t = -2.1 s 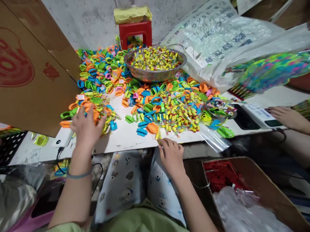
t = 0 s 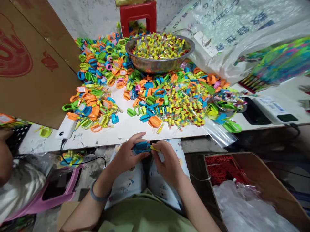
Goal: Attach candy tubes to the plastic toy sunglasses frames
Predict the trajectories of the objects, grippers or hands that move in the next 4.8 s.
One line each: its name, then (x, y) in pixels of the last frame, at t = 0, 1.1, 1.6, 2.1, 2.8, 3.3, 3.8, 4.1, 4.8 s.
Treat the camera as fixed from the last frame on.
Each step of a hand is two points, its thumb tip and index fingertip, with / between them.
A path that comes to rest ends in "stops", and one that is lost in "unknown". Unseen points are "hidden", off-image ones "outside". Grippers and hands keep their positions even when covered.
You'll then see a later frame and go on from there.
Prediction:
blue plastic toy frame: (141, 148) (141, 147) (140, 152) (99, 113) (84, 102) (84, 102) (84, 102) (84, 102) hidden
yellow candy tube: (155, 148) (155, 148) (151, 154) (111, 109) hidden hidden hidden hidden hidden
green plastic toy frame: (131, 112) (131, 112) (131, 112) (131, 112) (131, 115) (145, 142) (141, 145) (139, 149) (92, 102)
yellow candy tube: (160, 128) (160, 128) (160, 128) (160, 128) (162, 140) (158, 143) (152, 146) (149, 155) (104, 100)
left hand: (148, 154)/(145, 134) (148, 154)/(145, 134) (147, 156)/(144, 138) (108, 112)/(104, 106) (132, 115)/(132, 115) (149, 148)/(146, 136) (147, 149)/(145, 138) (145, 153)/(144, 145) (100, 100)/(93, 93)
right hand: (154, 150)/(153, 150) (155, 150)/(152, 150) (149, 156)/(149, 159) (159, 136)/(158, 128) (160, 140)/(160, 140) (157, 144)/(156, 141) (153, 148)/(151, 149) (148, 154)/(148, 157) (164, 135)/(164, 128)

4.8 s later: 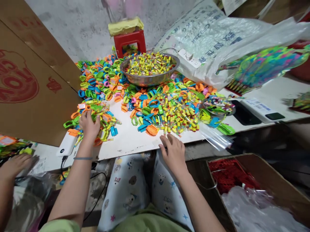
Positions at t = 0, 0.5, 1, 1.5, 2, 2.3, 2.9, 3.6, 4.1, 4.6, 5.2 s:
blue plastic toy frame: (142, 128) (141, 127) (142, 145) (142, 151) (141, 155) (140, 157) (139, 159) (97, 118) hidden hidden hidden
yellow candy tube: (170, 138) (165, 139) (152, 150) (153, 154) (153, 155) (152, 158) (150, 164) hidden hidden hidden hidden
orange plastic toy frame: (153, 129) (153, 129) (153, 129) (153, 129) (153, 129) (153, 129) (153, 129) (153, 129) (148, 132) (143, 150) (140, 155)
yellow candy tube: hidden hidden hidden hidden hidden hidden hidden (171, 134) (168, 140) (156, 150) (152, 156)
left hand: (99, 115)/(92, 110) (143, 127)/(142, 126) (145, 150)/(138, 140) (146, 156)/(143, 145) (146, 158)/(145, 146) (147, 159)/(144, 148) (145, 160)/(143, 150) (128, 124)/(125, 116) (150, 136)/(149, 135) (147, 155)/(147, 144) (144, 159)/(141, 143)
right hand: (162, 143)/(161, 137) (165, 141)/(167, 144) (154, 151)/(148, 142) (155, 156)/(151, 153) (155, 158)/(152, 156) (150, 161)/(150, 159) (147, 163)/(148, 163) (169, 141)/(170, 138) (169, 142)/(166, 138) (156, 151)/(154, 148) (153, 158)/(149, 157)

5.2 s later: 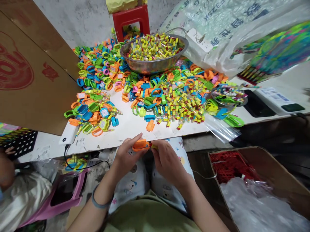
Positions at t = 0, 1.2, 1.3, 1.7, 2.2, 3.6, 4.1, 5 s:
orange plastic toy frame: (141, 145) (98, 112) (98, 113) hidden hidden hidden hidden hidden
yellow candy tube: (153, 146) (109, 110) (109, 111) hidden hidden hidden hidden hidden
orange plastic toy frame: (151, 126) (151, 126) (151, 126) (150, 125) (149, 138) (141, 145) (139, 145) (133, 147)
yellow candy tube: hidden (177, 129) (175, 130) (169, 131) (163, 140) (157, 146) (154, 148) (146, 152)
left hand: (145, 149)/(142, 133) (105, 111)/(96, 103) (108, 110)/(100, 101) (151, 125)/(150, 126) (151, 141)/(148, 131) (152, 152)/(148, 131) (151, 151)/(144, 129) (142, 148)/(141, 137)
right hand: (154, 148)/(150, 147) (180, 133)/(178, 126) (177, 134)/(174, 128) (170, 133)/(169, 130) (161, 141)/(161, 138) (157, 146)/(154, 145) (152, 151)/(149, 148) (143, 152)/(146, 151)

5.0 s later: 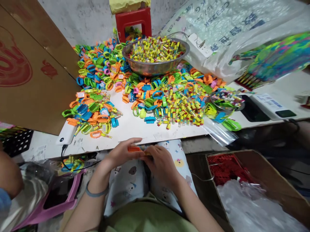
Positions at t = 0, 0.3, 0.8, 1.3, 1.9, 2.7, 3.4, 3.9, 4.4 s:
orange plastic toy frame: (135, 150) (95, 112) hidden hidden hidden hidden hidden hidden hidden
yellow candy tube: (147, 154) (107, 113) hidden hidden hidden hidden hidden hidden hidden
small clear plastic scrap: hidden hidden hidden hidden (173, 130) (156, 152) (98, 161) hidden hidden
left hand: (143, 150)/(141, 139) (104, 111)/(96, 103) (156, 136)/(155, 128) (149, 141)/(157, 147) (154, 148)/(158, 145) (152, 149)/(158, 146) (88, 165)/(91, 156) (45, 163)/(50, 161) (46, 162)/(46, 159)
right hand: (144, 154)/(147, 153) (155, 146)/(154, 135) (154, 144)/(150, 142) (150, 150)/(148, 151) (172, 130)/(172, 128) (157, 150)/(155, 149) (155, 154)/(153, 150) stops

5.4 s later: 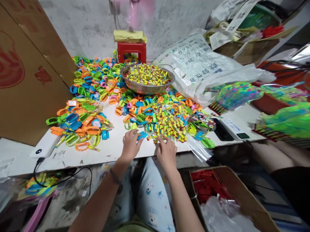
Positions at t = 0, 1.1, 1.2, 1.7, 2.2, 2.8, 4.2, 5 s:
blue plastic toy frame: (142, 135) (136, 158) (135, 158) (138, 159) (139, 162) (141, 160) hidden hidden
yellow candy tube: (159, 140) (146, 162) (144, 165) (143, 165) (149, 163) (150, 160) hidden hidden
green plastic toy frame: hidden (128, 126) (128, 126) (128, 126) (128, 126) (128, 126) (128, 126) (129, 147)
yellow candy tube: hidden (153, 143) (153, 143) (153, 143) (153, 143) (153, 143) (154, 148) (147, 156)
left hand: (142, 138)/(143, 137) (138, 161)/(134, 151) (136, 159)/(133, 153) (135, 157)/(137, 149) (145, 167)/(143, 153) (144, 165)/(144, 153) (117, 119)/(116, 115) (133, 148)/(130, 153)
right hand: (160, 145)/(156, 139) (146, 163)/(142, 159) (143, 166)/(140, 161) (143, 165)/(140, 163) (148, 164)/(148, 161) (150, 161)/(148, 161) (153, 150)/(153, 148) (146, 157)/(143, 151)

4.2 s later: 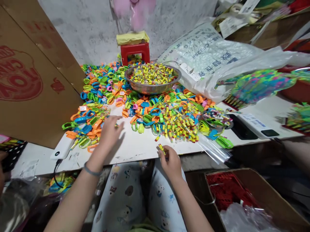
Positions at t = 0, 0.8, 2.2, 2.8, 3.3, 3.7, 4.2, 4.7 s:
green plastic toy frame: (135, 126) (136, 148) (142, 166) (138, 169) (110, 138) (96, 117) hidden hidden
yellow candy tube: (162, 149) (155, 158) (153, 165) (148, 170) (122, 135) (106, 112) hidden hidden
yellow-green plastic toy frame: (141, 128) (141, 128) (141, 128) (141, 128) (141, 128) (141, 128) (143, 136) (145, 167)
yellow candy tube: (157, 138) (157, 138) (157, 138) (157, 138) (157, 138) (154, 145) (155, 152) (156, 166)
left hand: (123, 122)/(122, 118) (140, 149)/(138, 155) (146, 169)/(143, 160) (143, 167)/(138, 155) (116, 137)/(112, 131) (107, 119)/(105, 115) (146, 138)/(144, 136) (149, 168)/(147, 158)
right hand: (161, 151)/(161, 149) (154, 159)/(150, 153) (152, 166)/(148, 165) (146, 173)/(146, 174) (153, 149)/(153, 139) (156, 147)/(153, 143) (155, 152)/(153, 151) (154, 165)/(152, 164)

